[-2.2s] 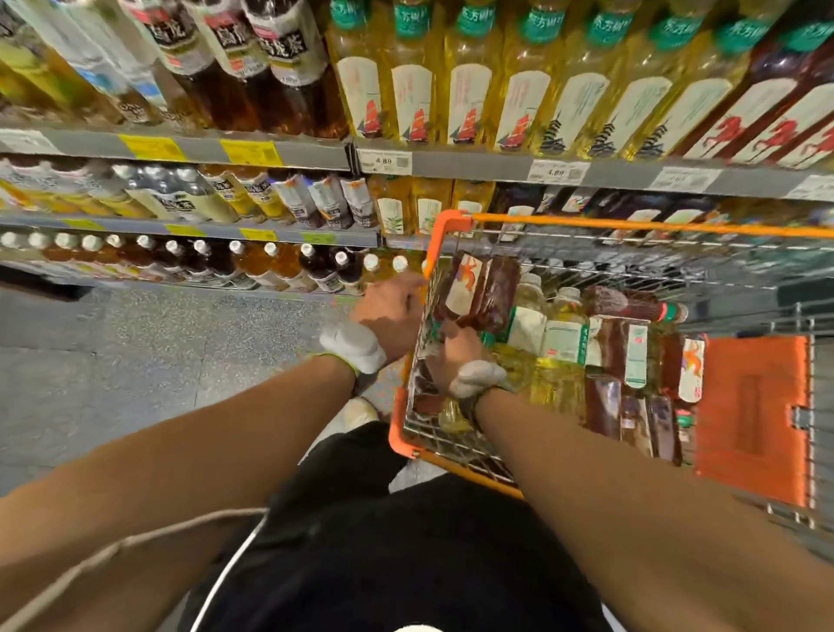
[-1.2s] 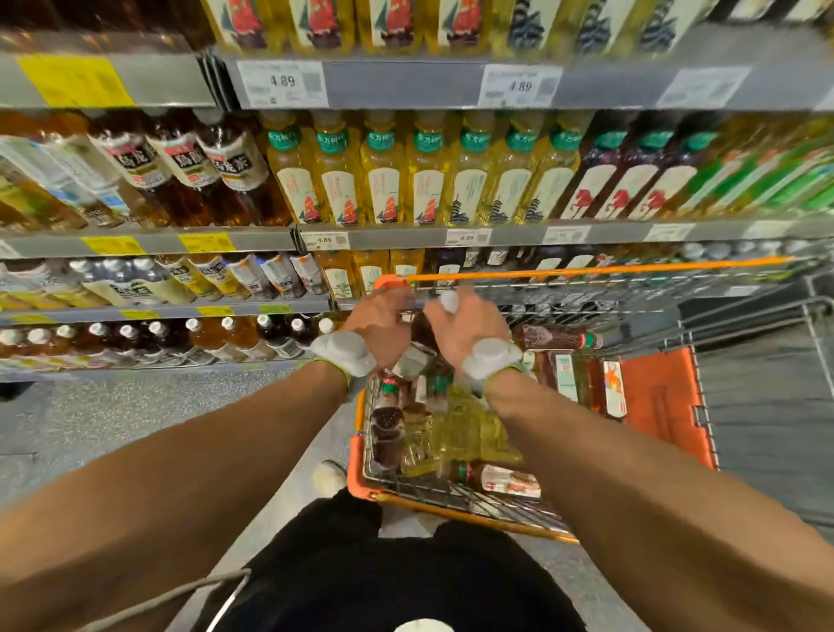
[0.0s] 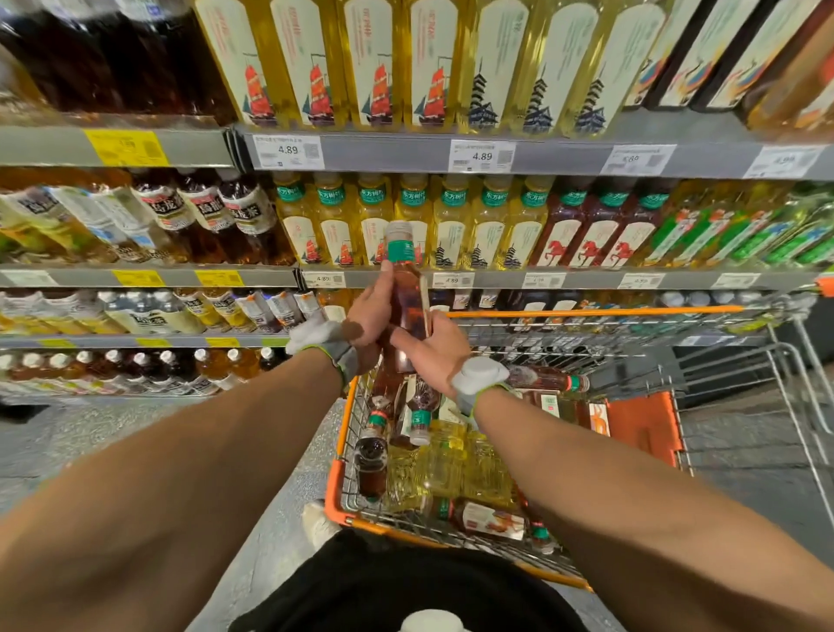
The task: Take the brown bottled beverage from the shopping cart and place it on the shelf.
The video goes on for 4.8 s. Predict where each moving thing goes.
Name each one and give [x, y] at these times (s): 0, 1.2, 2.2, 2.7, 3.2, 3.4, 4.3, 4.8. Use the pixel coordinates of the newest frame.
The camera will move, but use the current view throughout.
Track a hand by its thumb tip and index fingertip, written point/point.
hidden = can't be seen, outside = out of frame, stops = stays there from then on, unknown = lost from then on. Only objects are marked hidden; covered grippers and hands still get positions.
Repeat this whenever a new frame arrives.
brown tea bottle with camel label: [407, 297] [386, 355] [393, 321] [423, 328] [419, 329] [404, 322] [444, 302] [477, 339]
brown tea bottle with camel label: [420, 404] [425, 384] [449, 320] [470, 353] [462, 356] [452, 343] [479, 304] [501, 318]
left hand: [394, 257]/[407, 289] [383, 332]/[388, 334] [399, 281]/[400, 308] [429, 279]/[436, 312] [431, 281]/[438, 317] [415, 272]/[422, 305] [443, 250]/[463, 279] [465, 281]/[481, 304]
right hand: [389, 330]/[406, 335] [404, 431]/[408, 421] [458, 277]/[470, 290] [482, 264]/[500, 288] [542, 318]/[558, 317] [440, 310]/[444, 318] [466, 276]/[486, 275] [510, 338]/[512, 298]

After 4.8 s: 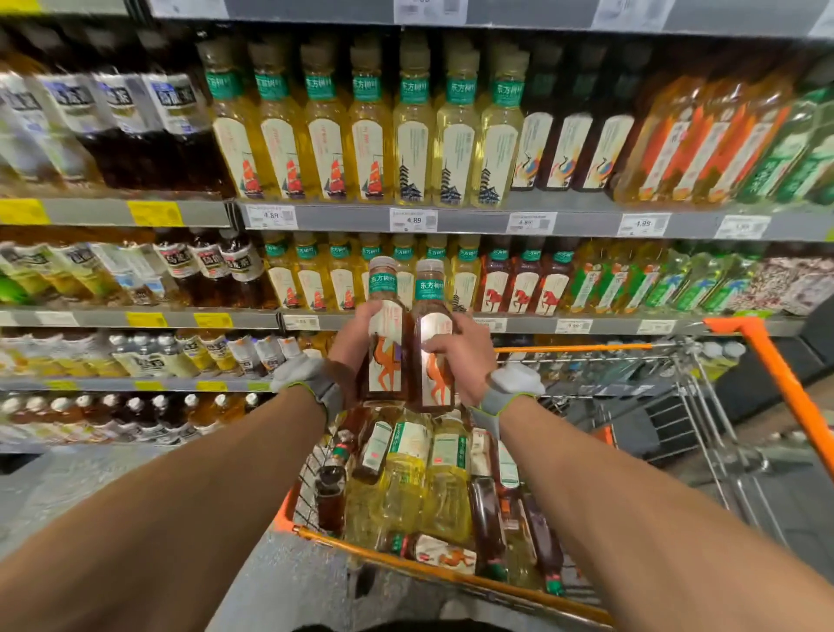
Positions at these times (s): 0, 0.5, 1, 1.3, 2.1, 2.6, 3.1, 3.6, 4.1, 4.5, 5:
brown tea bottle with camel label: [384, 339] [348, 366] [477, 354] [713, 315] outside outside outside outside outside outside outside
brown tea bottle with camel label: [434, 344] [406, 374] [553, 361] [781, 323] outside outside outside outside outside outside outside
left hand: [385, 301]/[405, 324] [349, 367]/[365, 373] [472, 385]/[493, 339] [743, 360]/[736, 281] outside outside outside outside outside outside outside
right hand: [423, 348]/[429, 319] [396, 366]/[415, 332] [519, 349]/[573, 300] [754, 312]/[802, 261] outside outside outside outside outside outside outside

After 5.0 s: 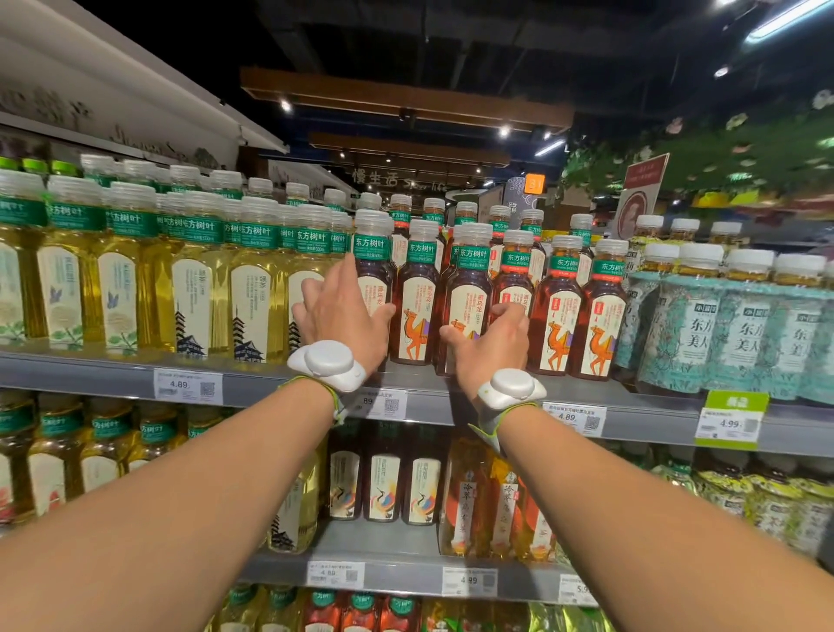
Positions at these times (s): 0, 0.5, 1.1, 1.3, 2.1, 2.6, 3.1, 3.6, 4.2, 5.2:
left hand: [391, 300]/[345, 250] [388, 301]/[347, 254] [389, 302]/[348, 257] [388, 303]/[347, 256] [385, 302]/[346, 255] [378, 309]/[344, 256] [369, 335]/[352, 316] [387, 446]/[387, 433] outside outside
right hand: [443, 325]/[492, 311] [458, 332]/[483, 323] [459, 333]/[467, 337] [460, 335]/[464, 337] [448, 342]/[455, 352] [443, 337]/[453, 357] [395, 335]/[402, 354] [417, 446]/[422, 466] outside outside

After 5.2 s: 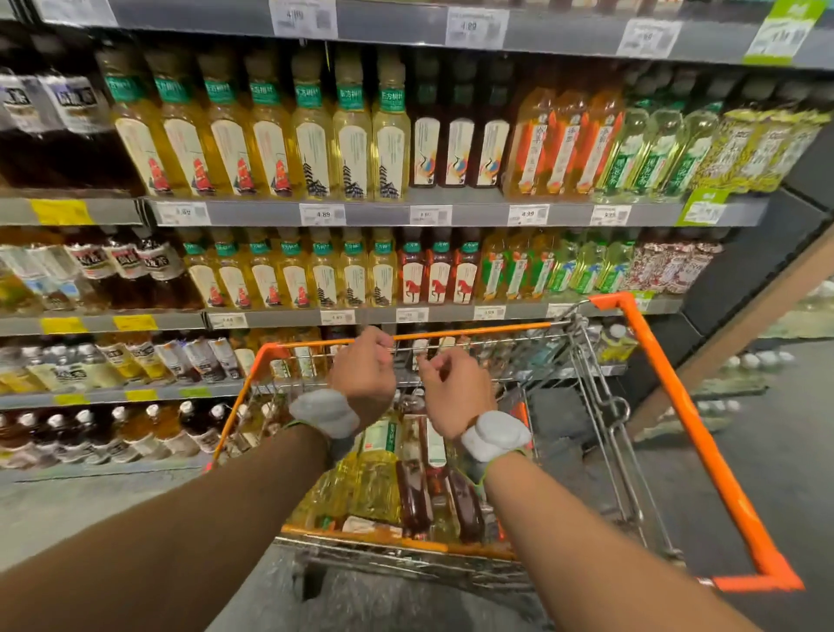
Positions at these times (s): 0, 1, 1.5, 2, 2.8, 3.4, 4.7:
brown tea bottle with red neck stripe: [414, 495] [414, 495] [414, 495] [420, 507] [424, 469] [440, 423] [416, 424]
left hand: [378, 353]/[390, 343] [405, 456]/[405, 447] [421, 475]/[409, 466] [428, 475]/[416, 467] [419, 432]/[402, 450] [403, 424]/[419, 431] [416, 433]/[428, 424]
right hand: [423, 356]/[432, 370] [433, 444]/[433, 448] [429, 479]/[429, 473] [431, 477]/[431, 476] [428, 462]/[436, 470] [421, 426]/[446, 435] [408, 459]/[429, 437]

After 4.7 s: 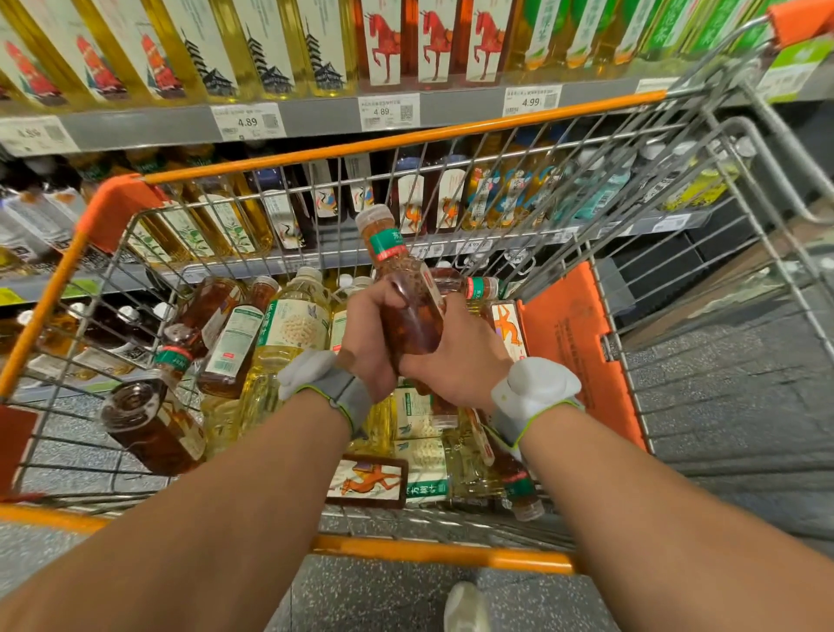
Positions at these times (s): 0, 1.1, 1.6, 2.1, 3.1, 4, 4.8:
brown tea bottle with red neck stripe: [408, 293] [473, 286] [463, 280] [468, 277] [462, 281] [423, 266] hidden
brown tea bottle with camel label: [442, 397] [443, 353] [445, 366] [423, 310] [410, 364] [359, 305] hidden
left hand: [409, 310]/[432, 294] [434, 390]/[435, 369] [459, 399]/[450, 391] [439, 338]/[435, 332] [405, 305]/[399, 310] [372, 228]/[366, 283] unknown
right hand: [397, 358]/[434, 317] [460, 330]/[505, 291] [451, 326]/[503, 276] [455, 320]/[507, 282] [436, 324]/[497, 287] [396, 287]/[431, 254] outside

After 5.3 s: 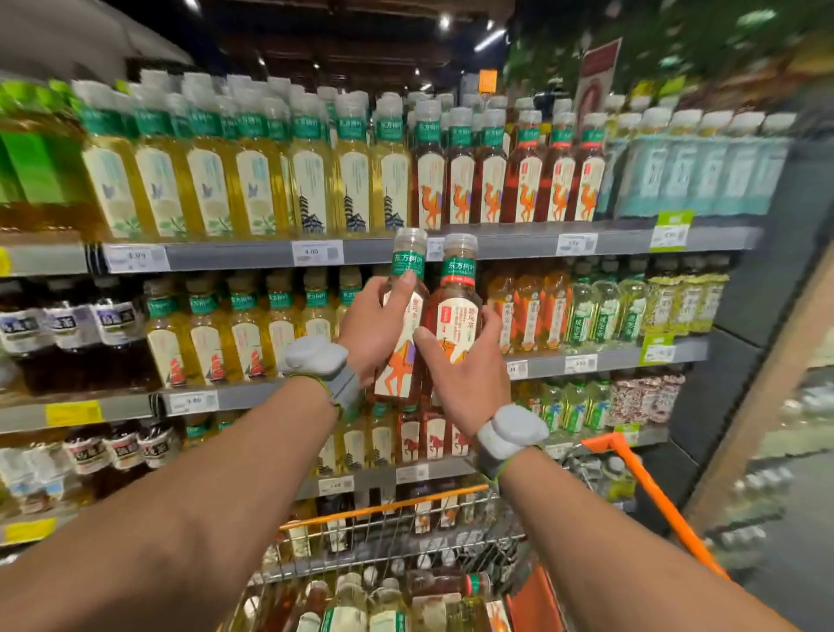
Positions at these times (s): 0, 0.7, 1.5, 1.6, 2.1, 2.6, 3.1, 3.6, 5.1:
brown tea bottle with red neck stripe: [453, 319] [595, 218] [578, 170] [575, 161] [570, 154] [547, 171] stops
brown tea bottle with camel label: [401, 326] [529, 227] [532, 171] [522, 159] [499, 160] [494, 171] [498, 171] [504, 169] [490, 171]
left hand: [411, 267]/[407, 286] [547, 171]/[519, 189] [561, 137]/[533, 142] [550, 126]/[519, 126] [524, 134]/[498, 131] [515, 151]/[478, 143] [512, 185]/[473, 168] [521, 184]/[483, 175] [511, 185]/[468, 164]
right hand: [418, 328]/[478, 303] [573, 222]/[613, 203] [563, 172]/[593, 163] [562, 162]/[592, 150] [555, 155]/[589, 142] [532, 175]/[565, 160] [528, 183]/[561, 165] stops

